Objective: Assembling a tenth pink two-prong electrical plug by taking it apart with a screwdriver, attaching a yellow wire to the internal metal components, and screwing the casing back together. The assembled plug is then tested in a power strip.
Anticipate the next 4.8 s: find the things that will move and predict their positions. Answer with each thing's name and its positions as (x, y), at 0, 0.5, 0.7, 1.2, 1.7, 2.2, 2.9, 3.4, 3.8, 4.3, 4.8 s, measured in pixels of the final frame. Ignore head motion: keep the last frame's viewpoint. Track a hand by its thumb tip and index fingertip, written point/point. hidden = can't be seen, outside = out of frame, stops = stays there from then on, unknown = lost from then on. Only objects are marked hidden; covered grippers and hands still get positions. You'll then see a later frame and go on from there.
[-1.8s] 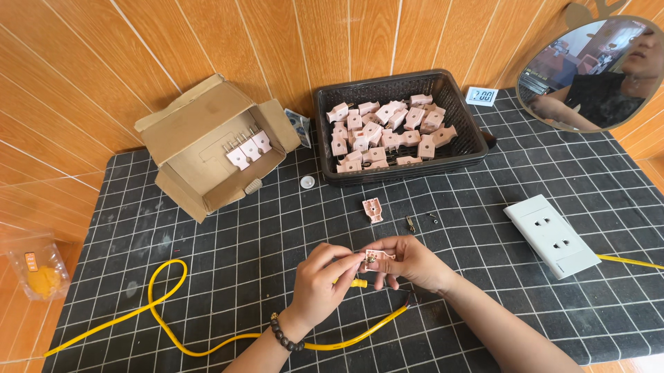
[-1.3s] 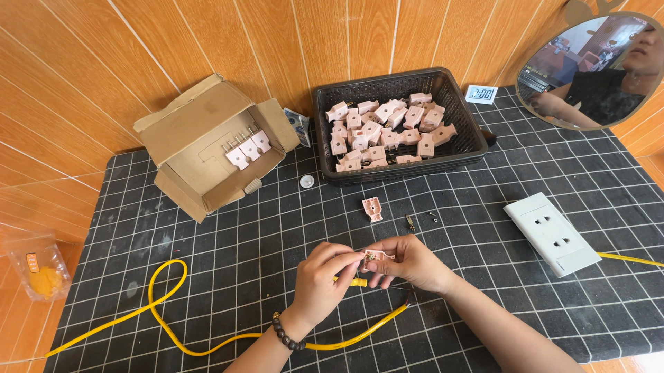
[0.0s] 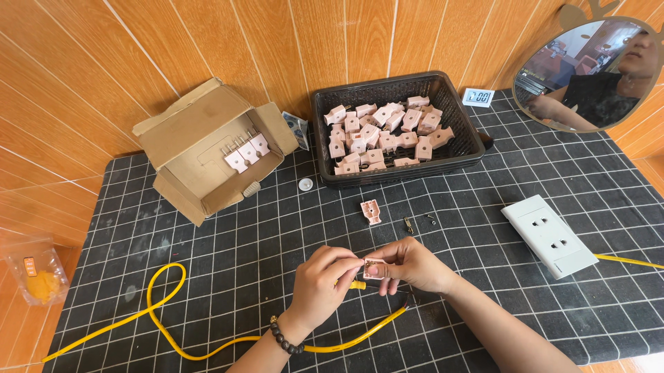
pink plug base half: (376, 269) (378, 273) (380, 252) (403, 219) (403, 217) (397, 220) stops
yellow-handled screwdriver: (361, 286) (361, 286) (361, 286) (359, 278) (354, 255) stops
metal plug prong: (367, 261) (367, 263) (370, 243) (400, 207) (400, 205) (393, 210) (388, 213) stops
left hand: (356, 262)/(361, 261) (356, 262)/(359, 262) (354, 278)/(356, 247) (344, 282)/(357, 273) (350, 264)/(352, 248) (348, 262)/(345, 244) (348, 260)/(346, 246) (351, 265)/(352, 248) (347, 261)/(346, 240) (345, 262)/(341, 236) (346, 262)/(342, 236)
right hand: (369, 273)/(356, 266) (369, 275)/(362, 274) (377, 252)/(369, 253) (402, 217)/(394, 212) (399, 215)/(394, 211) (393, 223)/(387, 218) (392, 228)/(387, 215) (394, 229)/(394, 212) stops

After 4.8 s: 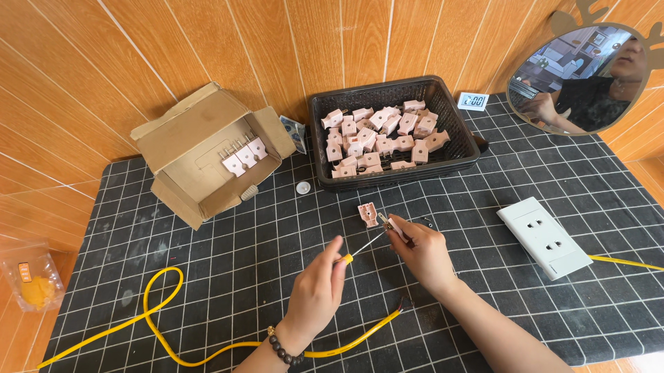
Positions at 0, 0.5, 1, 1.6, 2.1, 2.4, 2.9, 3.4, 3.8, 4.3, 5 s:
pink plug base half: (395, 227) (396, 227) (395, 227) (403, 217) (412, 225) (406, 227) (405, 224) (404, 220) (388, 242) (384, 260) (385, 256)
yellow-handled screwdriver: (349, 258) (350, 256) (354, 256) (347, 254) (362, 274) (362, 277) (364, 283) stops
metal plug prong: (383, 218) (384, 217) (384, 217) (395, 207) (408, 214) (400, 216) (401, 213) (404, 210) (384, 226) (378, 245) (380, 245)
left hand: (343, 265)/(340, 240) (339, 264)/(359, 256) (352, 271)/(352, 257) (343, 262)/(346, 244) (359, 277)/(366, 268) (358, 279)/(365, 273) (361, 288)/(368, 281) (366, 288)/(368, 281) (360, 271)/(364, 255) (366, 276)/(371, 272) (356, 264)/(361, 256)
right hand: (392, 233)/(390, 218) (392, 233)/(391, 218) (393, 234)/(391, 219) (398, 224)/(396, 209) (406, 222)/(405, 228) (398, 222)/(399, 229) (400, 222)/(399, 226) (398, 220)/(398, 221) (388, 236)/(378, 242) (382, 257)/(370, 262) (384, 263)/(375, 259)

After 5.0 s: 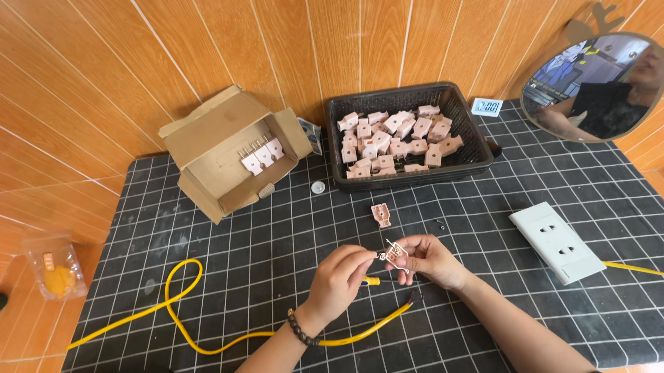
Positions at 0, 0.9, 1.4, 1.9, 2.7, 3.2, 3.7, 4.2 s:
pink plug base half: (396, 256) (387, 264) (392, 251) (420, 220) (413, 230) stops
yellow-handled screwdriver: (375, 281) (375, 281) (375, 281) (367, 261) (357, 244) (358, 246) stops
metal plug prong: (391, 245) (376, 256) (385, 240) (421, 208) (410, 219) (408, 220) (406, 221) (401, 221)
metal plug prong: (382, 256) (382, 257) (384, 239) (416, 200) (404, 212) (402, 212) (401, 213) (397, 219)
left hand: (368, 262)/(374, 254) (368, 265)/(377, 262) (367, 264)/(374, 247) (347, 256)/(358, 253) (352, 255)/(352, 248) (354, 256)/(354, 250) (352, 257)/(353, 243) (357, 261)/(356, 240)
right hand: (395, 262)/(387, 258) (385, 280)/(374, 268) (392, 257)/(384, 252) (417, 222)/(415, 217) (406, 235)/(412, 232) stops

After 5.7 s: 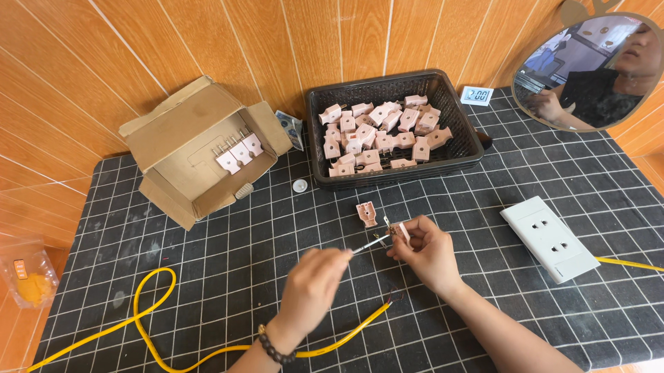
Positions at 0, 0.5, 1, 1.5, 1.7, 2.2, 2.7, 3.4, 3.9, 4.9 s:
pink plug base half: (399, 232) (398, 230) (391, 238) (397, 226) (398, 225) (398, 223) (396, 234) (388, 252) (386, 253) (391, 234)
yellow-handled screwdriver: (352, 253) (333, 258) (336, 260) (304, 270) stops
metal plug prong: (380, 239) (380, 239) (380, 239) (380, 239) (380, 239) (377, 243) (375, 247) (380, 252) (378, 254) (374, 233)
left hand: (346, 268)/(349, 254) (329, 262)/(335, 253) (336, 262)/(339, 253) (346, 278)/(355, 269) (349, 276)/(346, 275) (368, 254)/(375, 249) (365, 253)/(369, 248) (368, 250)/(376, 251) (370, 252)/(375, 250) unknown
right hand: (393, 238)/(398, 235) (393, 230)/(388, 230) (384, 242)/(382, 241) (391, 228)/(390, 228) (394, 226)/(394, 226) (394, 226)/(387, 222) (385, 236)/(384, 245) (374, 262)/(376, 264) (375, 260)/(375, 268) (385, 235)/(381, 234)

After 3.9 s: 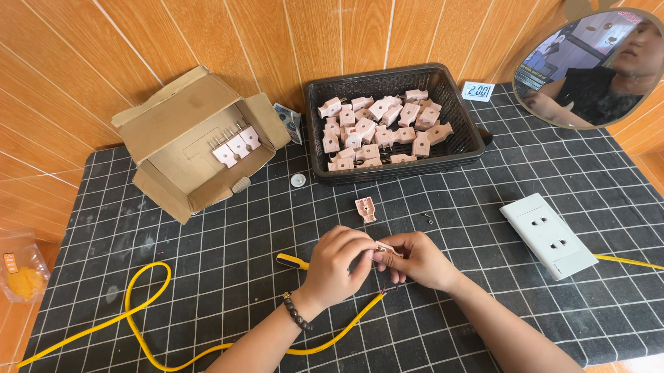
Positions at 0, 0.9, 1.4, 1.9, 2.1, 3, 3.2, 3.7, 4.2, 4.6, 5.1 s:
pink plug base half: (385, 249) (390, 230) (396, 226) (391, 227) (416, 204) (398, 225) (399, 225) (391, 228) (382, 234) stops
pink plug cover half: (365, 209) (365, 209) (365, 209) (365, 209) (365, 209) (380, 236) (376, 232) (376, 232) (379, 237) (379, 237) (383, 233)
metal plug prong: hidden (379, 222) (387, 218) (381, 219) (385, 217) (401, 210) (403, 209) (391, 210) (383, 215) (382, 216) hidden
metal plug prong: (380, 250) (374, 229) (384, 225) (379, 226) (382, 223) (396, 210) (397, 209) (383, 210) (373, 215) (373, 215) hidden
right hand: (374, 256)/(373, 264) (384, 231)/(380, 230) (389, 226)/(385, 221) (385, 228)/(381, 223) (411, 203)/(404, 203) (397, 220)/(390, 224) (398, 219)/(390, 223) (400, 221)/(383, 224) (392, 226)/(373, 222) (391, 228)/(371, 223) (378, 246)/(372, 228)

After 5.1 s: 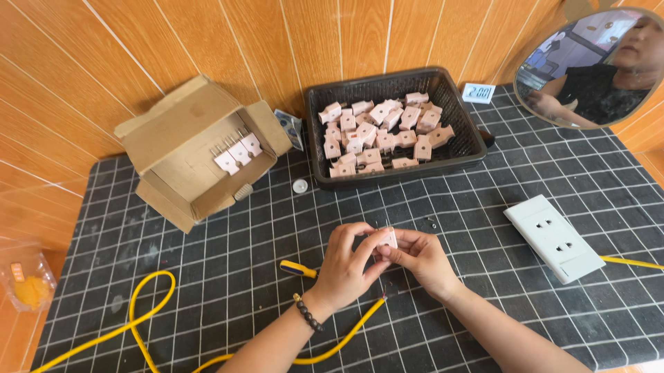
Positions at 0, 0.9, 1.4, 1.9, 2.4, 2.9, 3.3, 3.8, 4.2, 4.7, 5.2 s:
pink plug base half: (387, 240) (380, 243) (372, 239) (375, 241) (371, 236) (365, 232) (368, 235) (371, 237) (374, 238) stops
pink plug cover half: (387, 239) (380, 240) (372, 237) (375, 239) (372, 234) (366, 230) (368, 233) (370, 235) (375, 236) stops
metal plug prong: hidden hidden hidden (372, 220) (368, 216) (360, 212) (363, 214) (366, 216) (370, 217) stops
small dark screw: (430, 221) (430, 221) (430, 221) (425, 219) (429, 237) (433, 256) (429, 249) (403, 239) (389, 241) (378, 239) (382, 237)
left hand: (387, 260)/(386, 231) (372, 240)/(375, 239) (364, 231)/(368, 231) (369, 235)/(371, 233) (365, 230)/(365, 228) (358, 226)/(363, 224) (360, 227)/(362, 226) (364, 229)/(365, 228) (368, 231)/(369, 230) (374, 233)/(372, 231) (374, 234)/(372, 231)
right hand: (382, 252)/(375, 234) (377, 254)/(379, 236) (438, 223)/(435, 217) (428, 221)/(426, 217) (403, 228)/(399, 225) (438, 259)/(434, 252) (429, 253)/(429, 247) (402, 245)/(402, 237) (393, 243)/(390, 235) (381, 245)/(378, 242) (383, 241)/(387, 233)

